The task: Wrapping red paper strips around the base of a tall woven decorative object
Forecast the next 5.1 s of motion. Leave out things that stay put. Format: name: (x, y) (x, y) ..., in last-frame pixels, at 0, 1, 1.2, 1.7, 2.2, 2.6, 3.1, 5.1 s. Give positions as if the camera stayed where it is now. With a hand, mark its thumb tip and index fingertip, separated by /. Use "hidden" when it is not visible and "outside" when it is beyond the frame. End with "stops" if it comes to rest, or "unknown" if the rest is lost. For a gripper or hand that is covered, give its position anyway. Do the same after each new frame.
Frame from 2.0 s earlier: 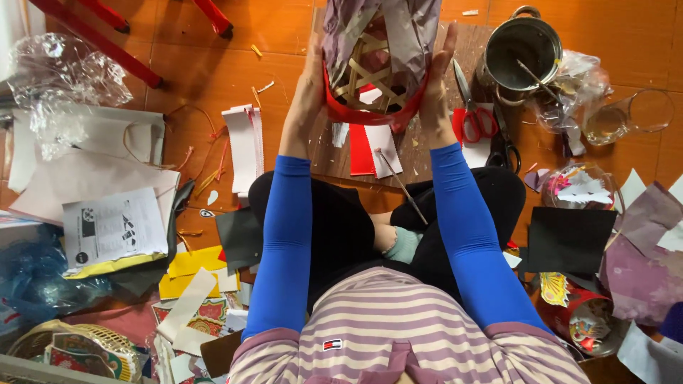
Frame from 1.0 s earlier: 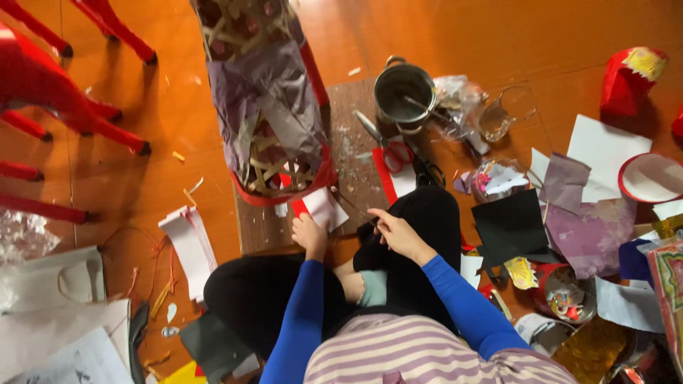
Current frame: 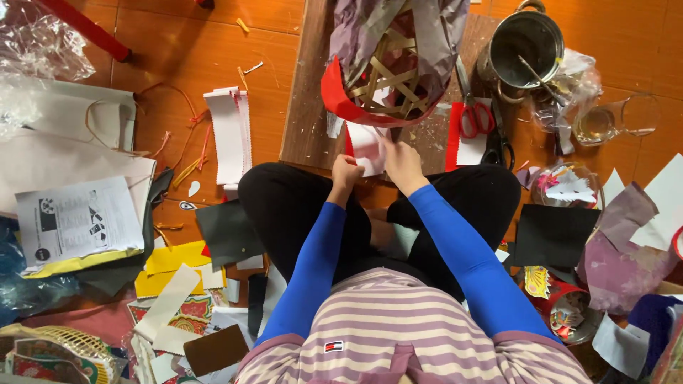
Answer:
thin glue stick: (379, 135) (376, 199) (374, 200) (372, 143) (375, 139) (400, 168) (409, 177) (409, 177)
red paper strip with white back: (364, 146) (368, 153) (368, 155) (362, 158) (364, 155) (352, 144) (377, 182) (378, 108)
left hand: (365, 168)/(357, 160) (371, 171)/(363, 151) (367, 162)/(364, 155) (374, 173)/(370, 166) (356, 183)/(363, 168) (352, 159)/(349, 157) (381, 194)/(379, 171) (313, 71)/(295, 42)
right hand: (389, 149)/(382, 138) (403, 231)/(393, 217) (399, 232)/(389, 213) (381, 162)/(375, 149) (383, 159)/(378, 145) (413, 189)/(409, 175) (395, 175)/(394, 173) (445, 81)/(467, 49)

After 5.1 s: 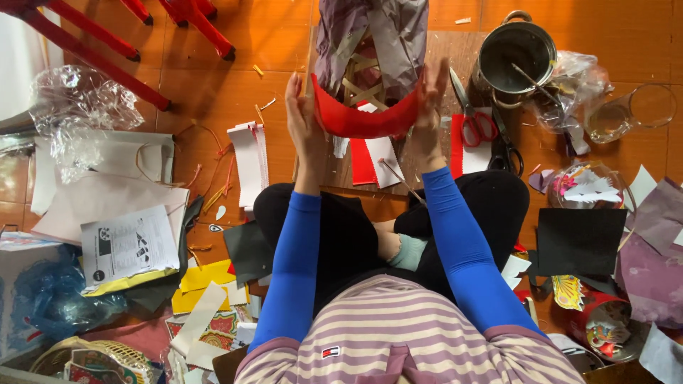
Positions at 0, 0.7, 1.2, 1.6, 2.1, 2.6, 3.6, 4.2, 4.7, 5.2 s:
thin glue stick: (402, 182) (402, 182) (402, 182) (469, 124) (541, 62) (475, 154) (377, 208) (385, 166) (384, 159) (408, 181)
red paper strip with white back: (384, 160) (384, 160) (384, 160) (386, 171) (392, 175) (377, 168) (372, 170) (374, 176) stops
left hand: (307, 96)/(292, 75) (323, 114)/(314, 85) (306, 139)/(300, 130) (381, 174)/(371, 173) (385, 180)/(373, 176) (380, 183)/(381, 179) (387, 195)/(378, 190) (397, 206)/(378, 179) (399, 209)/(380, 179) (377, 202)/(369, 188)
right hand: (428, 92)/(444, 61) (419, 99)/(422, 66) (423, 160)/(430, 138) (453, 191)/(457, 190) (532, 95)/(534, 99) (492, 166)/(482, 162) (418, 231)/(411, 222) (417, 198)/(407, 182) (395, 177)/(387, 161) (433, 202)/(428, 193)

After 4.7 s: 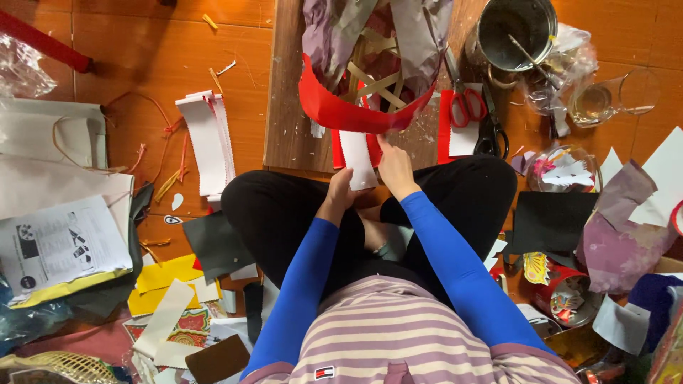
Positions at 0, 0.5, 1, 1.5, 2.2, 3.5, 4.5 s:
thin glue stick: (378, 134) (405, 161) (529, 46) (516, 60) stops
red paper strip with white back: (359, 159) (358, 154) (363, 172) (374, 176) (401, 115) (381, 65) (368, 70)
left hand: (387, 187)/(367, 154) (364, 180)/(353, 163) (350, 170)/(355, 161) (371, 176)/(353, 149) (293, 103)/(303, 101) (314, 11)/(306, 15) (296, 20)/outside
right hand: (384, 153)/(375, 134) (431, 184)/(427, 175) (509, 90)/(520, 63) (407, 178)/(404, 177) (488, 109)/(474, 115) (446, 66)/(454, 26) (420, 93)/(436, 64)

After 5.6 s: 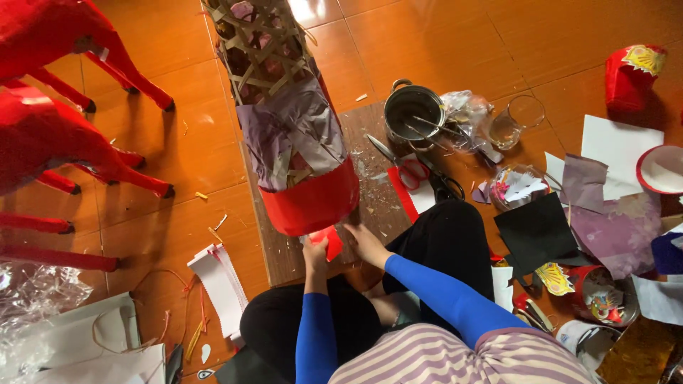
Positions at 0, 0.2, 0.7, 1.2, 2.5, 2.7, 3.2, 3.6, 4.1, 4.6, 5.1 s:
thin glue stick: (420, 132) (420, 132) (420, 132) (416, 116) (332, 225) (316, 218) (349, 269) (373, 272) hidden hidden hidden
red paper strip with white back: hidden hidden hidden (363, 220) (323, 234) (320, 234) (322, 236) (322, 238) (318, 243) (321, 240) (323, 237)
stack of red paper strips: (329, 243) (320, 242) (366, 226) (367, 223) (346, 231) stops
left hand: (329, 229)/(318, 227) (327, 242)/(320, 236) (352, 246)/(346, 242) (342, 236)/(343, 233) (324, 241)/(318, 236) (326, 245)/(318, 238) (335, 255)/(330, 243) (334, 253)/(330, 242) (323, 251)/(324, 240) (318, 239)/(326, 234) (313, 244)/(318, 245)
right hand: (353, 242)/(345, 230) (332, 241)/(328, 227) (377, 204)/(383, 185) (416, 126)/(414, 122) (352, 235)/(343, 227) (326, 224)/(323, 215) (379, 277)/(371, 271) (388, 282)/(378, 273) (326, 228)/(309, 219) (396, 229)/(388, 218) (368, 184)/(360, 180)

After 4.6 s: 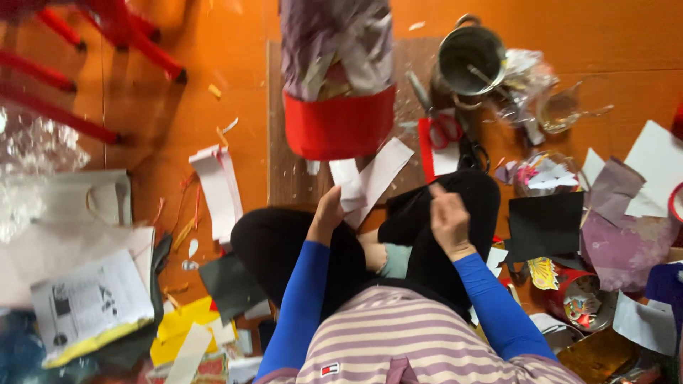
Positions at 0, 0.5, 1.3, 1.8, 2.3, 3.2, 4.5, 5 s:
red paper strip with white back: (347, 183) (347, 179) (371, 154) (344, 71) (344, 74) (340, 77) (334, 83) (327, 81)
left hand: (345, 182)/(353, 178) (341, 186)/(346, 189) (324, 180)/(317, 175) (240, 56)/(261, 89) (267, 48)/(279, 78) (276, 56)/(288, 47) (282, 89)/(283, 56) (306, 88)/(290, 55)
right hand: (435, 196)/(431, 183) (424, 141)/(417, 134) (431, 144)/(427, 143) (430, 56)/(411, 78) (403, 56)/(392, 67) (397, 66)/(397, 42) (391, 90)/(386, 48) (396, 77)/(390, 61)

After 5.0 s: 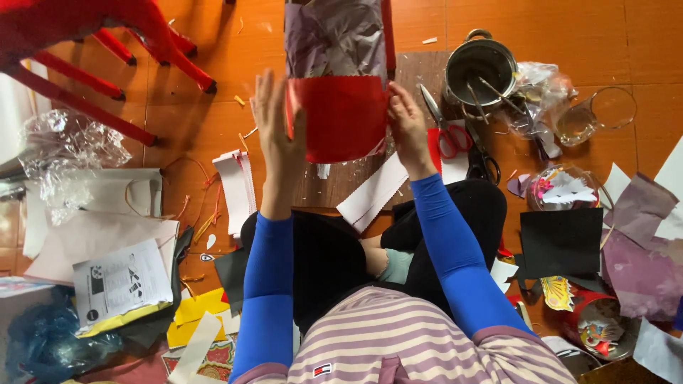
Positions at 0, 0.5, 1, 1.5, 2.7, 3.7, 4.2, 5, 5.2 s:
thin glue stick: (476, 100) (476, 100) (476, 100) (476, 100) (476, 100) (458, 89) (427, 116) (327, 203) (321, 182)
red paper strip with white back: (336, 98) (329, 101) (335, 101) (326, 98) (323, 105) (312, 109) stops
red paper strip with white back: (374, 190) (374, 190) (374, 190) (374, 190) (374, 190) (366, 183) (340, 193) (314, 200) (309, 201)
left hand: (301, 107)/(286, 78) (378, 109)/(379, 88) (369, 114)/(377, 70) (381, 112)/(385, 84) (253, 171)/(235, 162) (351, 200)/(346, 198) (326, 206)/(323, 204) (326, 200)/(326, 197) (323, 205)/(323, 202)
right hand: (393, 96)/(389, 81) (380, 86)/(381, 86) (408, 83)/(405, 82) (388, 83)/(395, 78) (375, 126)/(379, 104) (465, 106)/(465, 97) (428, 133)/(419, 139) (358, 217)/(351, 211) (342, 194)/(332, 182)

